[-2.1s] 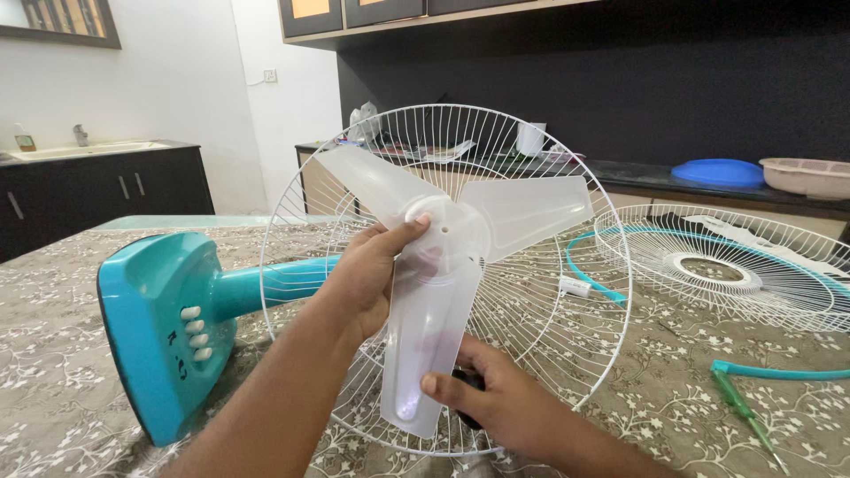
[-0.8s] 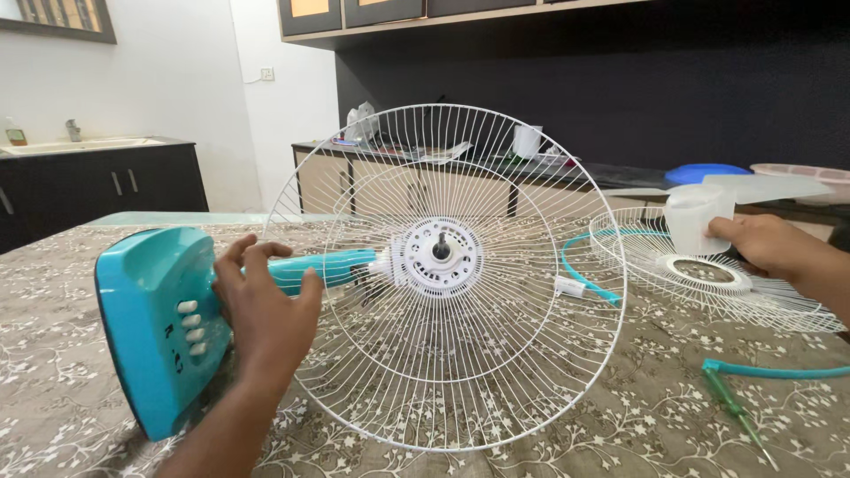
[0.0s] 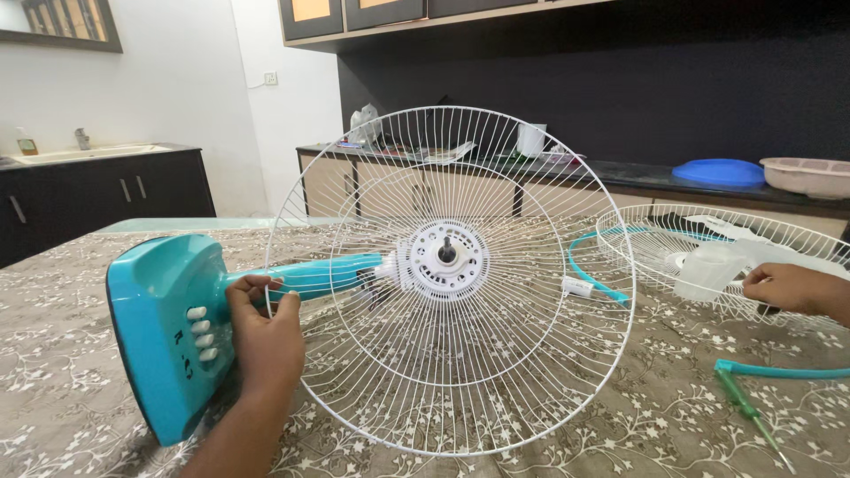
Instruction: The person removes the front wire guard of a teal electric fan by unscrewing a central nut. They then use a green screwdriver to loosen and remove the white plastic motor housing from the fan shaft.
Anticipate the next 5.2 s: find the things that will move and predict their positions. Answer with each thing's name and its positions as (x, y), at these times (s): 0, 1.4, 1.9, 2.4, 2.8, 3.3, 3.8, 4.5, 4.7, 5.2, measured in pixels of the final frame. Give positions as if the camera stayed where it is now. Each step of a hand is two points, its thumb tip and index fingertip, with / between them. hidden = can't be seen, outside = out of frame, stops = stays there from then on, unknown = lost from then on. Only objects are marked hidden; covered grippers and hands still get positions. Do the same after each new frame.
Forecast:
white wire rear fan guard: (446, 262) (447, 255) (457, 260) (461, 263) (460, 263) (463, 265) stops
white plastic ring nut: (446, 252) (446, 252) (446, 252) (446, 252) (462, 251) stops
teal fan body with motor: (252, 288) (263, 286) (274, 286) (261, 301) stops
left hand: (294, 295)/(269, 282) (252, 291)/(290, 296) (259, 279)/(250, 294) (413, 275)/(390, 234) (475, 285)/(457, 228) (476, 288)/(447, 246) (463, 287)/(458, 221) (465, 291)/(456, 238) stops
right hand: (729, 290)/(741, 287) (631, 300)/(624, 250) (634, 286)/(619, 259) (660, 257)/(625, 258) (659, 253)/(629, 255) (526, 244)/(526, 209) (455, 244)/(446, 234) (461, 246)/(454, 237) stops

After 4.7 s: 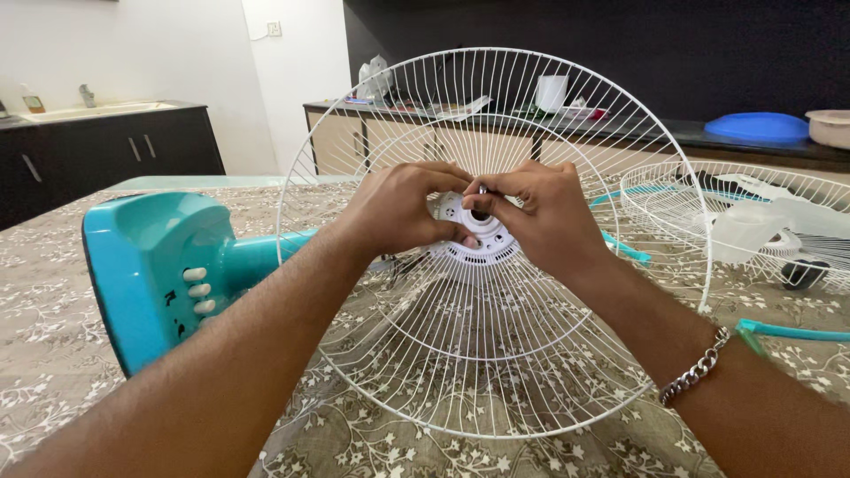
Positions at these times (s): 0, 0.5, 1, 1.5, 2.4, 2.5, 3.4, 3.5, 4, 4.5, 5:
left hand: (479, 254)/(470, 194) (475, 255)/(463, 195) (497, 238)/(471, 208) (506, 234)/(472, 202) (494, 221)/(469, 203) (491, 232)/(467, 209) (477, 245)/(474, 166) (480, 245)/(474, 165) (488, 242)/(461, 171) (498, 234)/(469, 190) (486, 236)/(464, 184)

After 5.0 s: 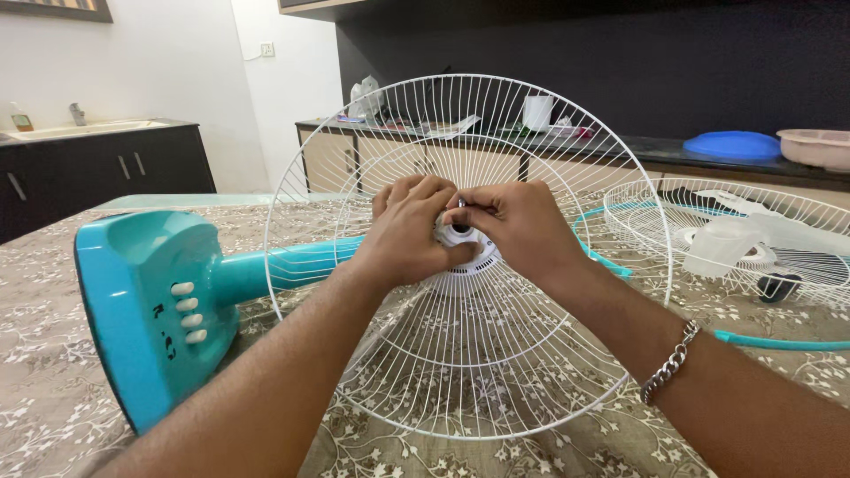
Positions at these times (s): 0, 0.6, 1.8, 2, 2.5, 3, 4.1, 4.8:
left hand: (478, 253)/(456, 203) (484, 235)/(450, 219) (492, 246)/(453, 203) (487, 238)/(450, 201) (475, 259)/(457, 198) (488, 239)/(443, 203) (485, 224)/(455, 192) (489, 239)/(441, 208)

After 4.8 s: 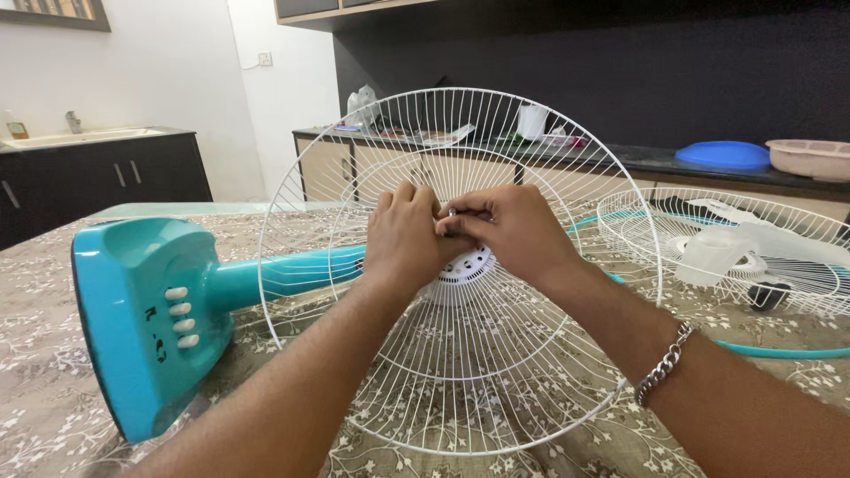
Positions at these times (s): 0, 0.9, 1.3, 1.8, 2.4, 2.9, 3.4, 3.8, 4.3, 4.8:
left hand: (482, 246)/(434, 216) (483, 264)/(457, 206) (476, 249)/(456, 227) (473, 254)/(426, 205) (475, 269)/(449, 227) (449, 264)/(427, 196) (485, 238)/(469, 219) (469, 269)/(441, 223) (482, 261)/(455, 190) (460, 273)/(437, 223)

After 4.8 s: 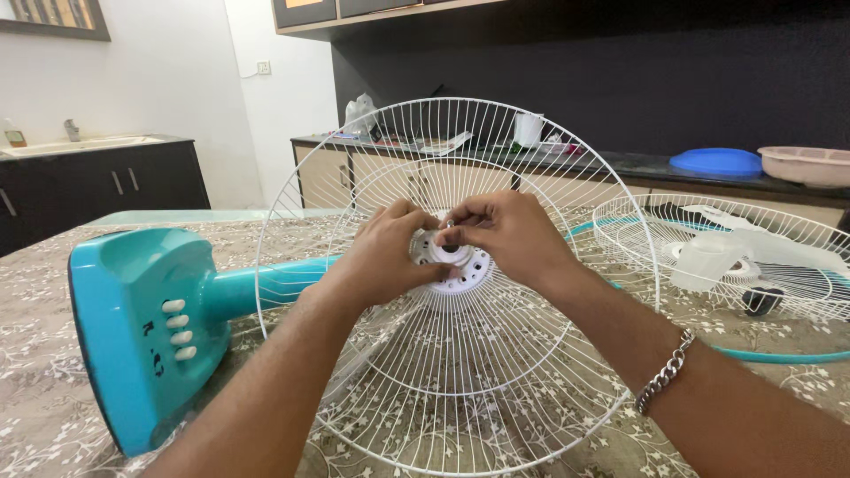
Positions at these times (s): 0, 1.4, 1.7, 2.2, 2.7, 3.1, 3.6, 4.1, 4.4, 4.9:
white plastic ring nut: (450, 250) (450, 245) (452, 247) (449, 248) (453, 250) (453, 249) (450, 247) (451, 245) (451, 239) (449, 230)
left hand: (456, 280)/(434, 230) (477, 266)/(436, 233) (480, 273)/(429, 261) (454, 274)/(451, 221) (470, 282)/(419, 269) (459, 280)/(449, 230) (471, 275)/(415, 276) (453, 276)/(443, 220) (475, 264)/(440, 255) (459, 264)/(434, 235)
right hand: (447, 237)/(448, 229) (450, 234)/(449, 225) (451, 234)/(452, 230) (451, 234)/(450, 226) (451, 236)/(453, 225) (447, 233)/(451, 226) (447, 236)/(451, 229) (442, 235)/(456, 215) (438, 233)/(463, 219) (443, 219)/(459, 215)

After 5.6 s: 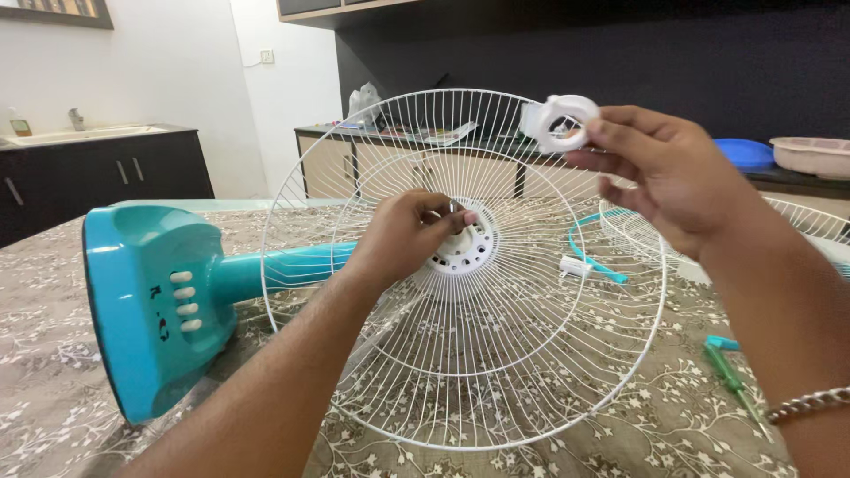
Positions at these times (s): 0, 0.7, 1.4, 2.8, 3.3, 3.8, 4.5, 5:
white wire rear fan guard: (458, 242) (457, 243) (456, 242) (463, 280) (462, 287) (511, 211) (699, 220) (709, 237)
white plastic ring nut: (564, 123) (741, 275) (711, 298) stops
teal fan body with motor: (248, 276) (248, 281) (247, 282) (246, 286) (255, 294) stops
left hand: (471, 221)/(460, 224) (461, 225)/(452, 229) (462, 223)/(456, 226) (474, 279)/(490, 237) (463, 307)/(505, 226) (473, 199)/(472, 149) (401, 240)/(392, 227) (425, 328)/(425, 289)
right hand: (599, 131)/(583, 133) (740, 286)/(747, 269) (722, 304)/(706, 292) (716, 276)/(672, 290) (727, 275)/(671, 286) (759, 237)/(701, 244) (810, 253)/(792, 273) (813, 253)/(807, 279)

